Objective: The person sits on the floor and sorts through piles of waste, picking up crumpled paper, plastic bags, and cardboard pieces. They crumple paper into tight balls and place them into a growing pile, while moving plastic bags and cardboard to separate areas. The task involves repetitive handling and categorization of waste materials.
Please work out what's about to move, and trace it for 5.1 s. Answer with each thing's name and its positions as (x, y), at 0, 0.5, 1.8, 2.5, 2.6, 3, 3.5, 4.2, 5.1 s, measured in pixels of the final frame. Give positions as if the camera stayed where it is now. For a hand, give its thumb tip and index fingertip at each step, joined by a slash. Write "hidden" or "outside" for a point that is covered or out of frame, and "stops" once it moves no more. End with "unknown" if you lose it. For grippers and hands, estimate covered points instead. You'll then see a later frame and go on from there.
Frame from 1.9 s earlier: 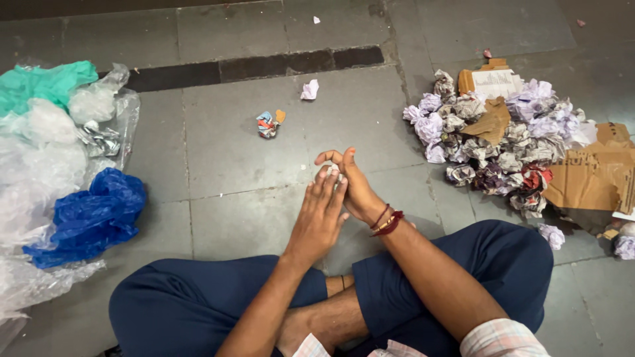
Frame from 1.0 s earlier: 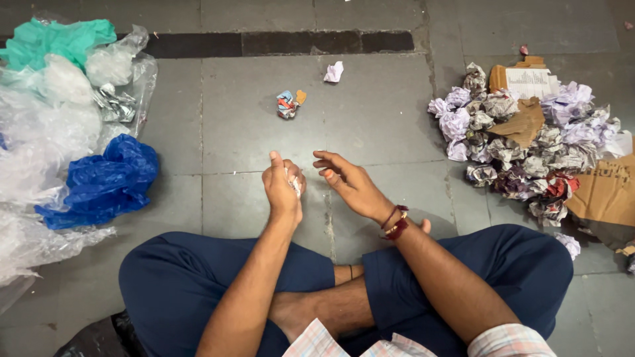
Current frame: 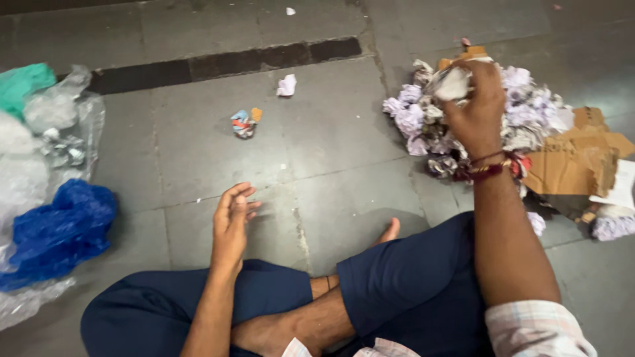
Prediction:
grey-white crumpled paper ball: (451, 84) (528, 63) (493, 101) stops
blue and red printed paper ball: (243, 124) (243, 124) (243, 124) (243, 124) (243, 124) hidden hidden (271, 224) (296, 221)
left hand: (241, 197)/(248, 187) (247, 195)/(253, 187) (246, 192)/(251, 185) (254, 181)/(250, 170) (251, 172)/(244, 160) (258, 131)/(244, 108) (243, 129)/(239, 126) (254, 197)/(268, 187) (289, 213)/(289, 188)
right hand: (443, 89)/(457, 68) (518, 68)/(542, 60) (515, 105)/(502, 77) (341, 169)/(328, 165) (338, 172)/(327, 169) (341, 169)/(332, 168) (338, 166)/(328, 163) (268, 253)/(259, 203) (281, 218)/(284, 216)

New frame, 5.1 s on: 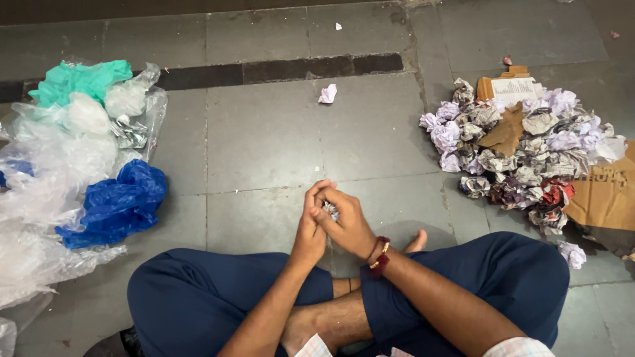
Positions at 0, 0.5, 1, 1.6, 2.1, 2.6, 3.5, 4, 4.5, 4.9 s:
blue and red printed paper ball: (329, 210) (347, 210) (348, 196) (328, 202) (296, 199) hidden hidden (549, 94) (575, 109) (564, 119)
left hand: (324, 203)/(327, 180) (343, 217)/(334, 190) (350, 220)/(339, 190) (336, 211)/(321, 179) (299, 188)/(305, 188) (274, 185)/(293, 205) (279, 189)/(315, 172) (285, 184)/(311, 177) (286, 184)/(311, 182) (286, 184)/(310, 183)
right hand: (317, 203)/(319, 203) (351, 168)/(350, 197) (362, 165)/(343, 189) (335, 185)/(316, 186) (323, 194)/(305, 199) (312, 216)/(301, 198) (317, 214)/(309, 202) (533, 94)/(546, 77) (569, 113)/(579, 101) (578, 109)/(585, 102)

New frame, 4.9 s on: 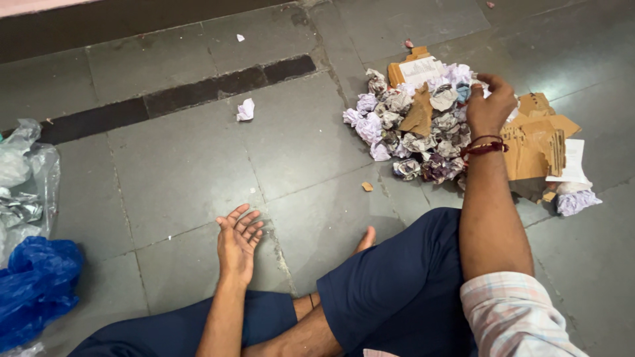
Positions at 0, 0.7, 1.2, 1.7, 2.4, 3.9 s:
pale lavender crumpled paper piece: (245, 110) (245, 110) (245, 110) (245, 110) (260, 174) (251, 240)
tiny white paper scrap: (240, 38) (240, 38) (236, 50) hidden hidden hidden
left hand: (218, 217)/(247, 207) (221, 219)/(245, 215) (252, 239)/(272, 237) (232, 218)/(256, 214) (245, 213)/(252, 205) (258, 248)/(255, 228)
right hand: (477, 85)/(481, 77) (288, 119)/(283, 111) (248, 57)/(231, 37) (239, 79)/(234, 77) (258, 161)/(253, 158) (263, 235)/(261, 224)

